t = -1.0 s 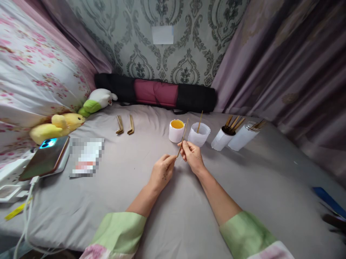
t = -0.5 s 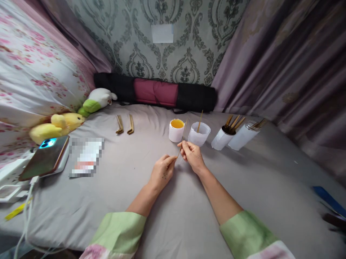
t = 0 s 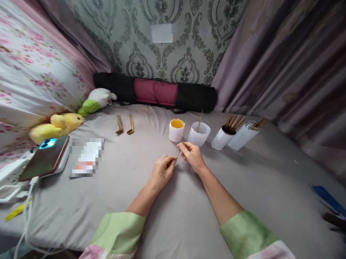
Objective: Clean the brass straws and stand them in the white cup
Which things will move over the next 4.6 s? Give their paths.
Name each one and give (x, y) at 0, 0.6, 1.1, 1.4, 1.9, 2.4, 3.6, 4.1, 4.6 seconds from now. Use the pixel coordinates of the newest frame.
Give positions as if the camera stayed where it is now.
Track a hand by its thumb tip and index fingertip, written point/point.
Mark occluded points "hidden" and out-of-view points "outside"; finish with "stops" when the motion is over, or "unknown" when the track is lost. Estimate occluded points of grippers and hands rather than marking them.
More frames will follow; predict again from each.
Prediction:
brass straw: (181, 143) (182, 141) (182, 141) (183, 140) (183, 141) (183, 141) (187, 145) stops
right hand: (180, 144)/(178, 147) (181, 144)/(178, 147) (182, 143)/(177, 146) (182, 144)/(177, 146) (182, 144)/(178, 147) (182, 144)/(178, 147) (200, 126)/(195, 129) (203, 125)/(198, 128) (204, 124)/(200, 128)

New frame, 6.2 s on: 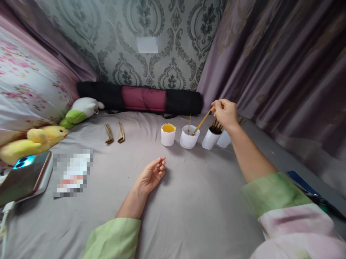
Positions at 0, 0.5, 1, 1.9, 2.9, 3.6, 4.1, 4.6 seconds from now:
brass straw: (203, 120) (198, 124) (196, 127) (195, 125) (190, 126) stops
right hand: (215, 100)/(211, 105) (203, 110)/(200, 114) (199, 114)/(196, 118) (199, 114)/(195, 117) (192, 116)/(189, 119) (196, 120)/(192, 122) (193, 131)/(188, 134) (182, 152)/(178, 156)

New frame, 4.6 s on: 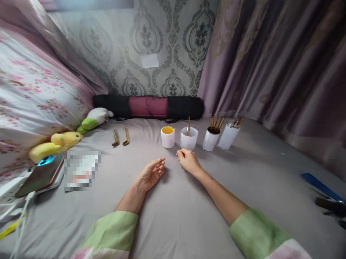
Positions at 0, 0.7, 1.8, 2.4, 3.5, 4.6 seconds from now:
left hand: (162, 161)/(164, 159) (151, 151)/(151, 151) (124, 143)/(125, 142) (127, 143)/(126, 142) (128, 143)/(129, 140) (130, 138)/(130, 135)

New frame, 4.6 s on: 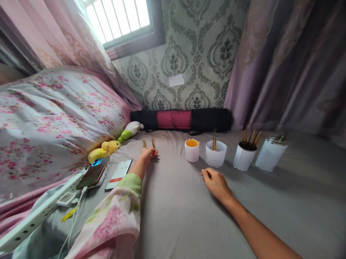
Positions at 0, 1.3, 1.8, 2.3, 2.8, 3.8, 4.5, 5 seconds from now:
brass straw: (154, 147) (160, 148) (175, 148) (189, 149) (197, 163) (205, 169) stops
left hand: (156, 149)/(156, 146) (166, 155)/(167, 154) (182, 163)/(182, 161) (189, 174)/(191, 169) (190, 178)/(196, 173) (189, 184)/(195, 182) (189, 182)/(195, 182) (191, 181)/(195, 180)

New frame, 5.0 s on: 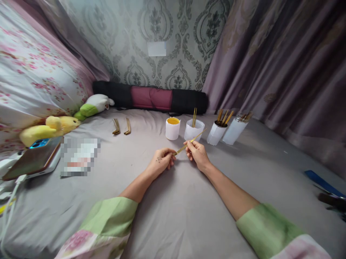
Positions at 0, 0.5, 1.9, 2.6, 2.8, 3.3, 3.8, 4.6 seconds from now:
brass straw: (189, 143) (190, 142) (188, 146) (189, 145) (189, 145) (200, 128) (215, 105) (203, 114)
right hand: (188, 141)/(185, 144) (187, 141)/(185, 145) (202, 133)/(197, 136) (209, 130)/(205, 133) (209, 129)/(205, 133) (225, 108)/(221, 113) (233, 81)/(228, 87) (208, 95)/(205, 99)

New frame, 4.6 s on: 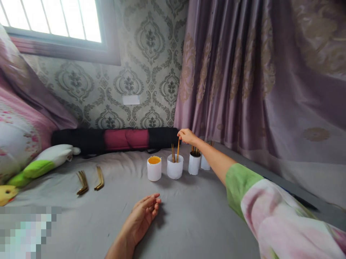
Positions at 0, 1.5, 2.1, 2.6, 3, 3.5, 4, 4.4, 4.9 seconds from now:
left hand: (157, 198)/(158, 195) (153, 198)/(155, 195) (151, 198)/(154, 196) (152, 197)/(156, 194) (153, 196)/(157, 194) (141, 188)/(142, 187) (109, 184)/(108, 185) (102, 185)/(103, 184) (104, 183)/(102, 181)
right hand: (178, 134)/(177, 137) (175, 146)/(173, 148) (172, 144)/(170, 147) unknown

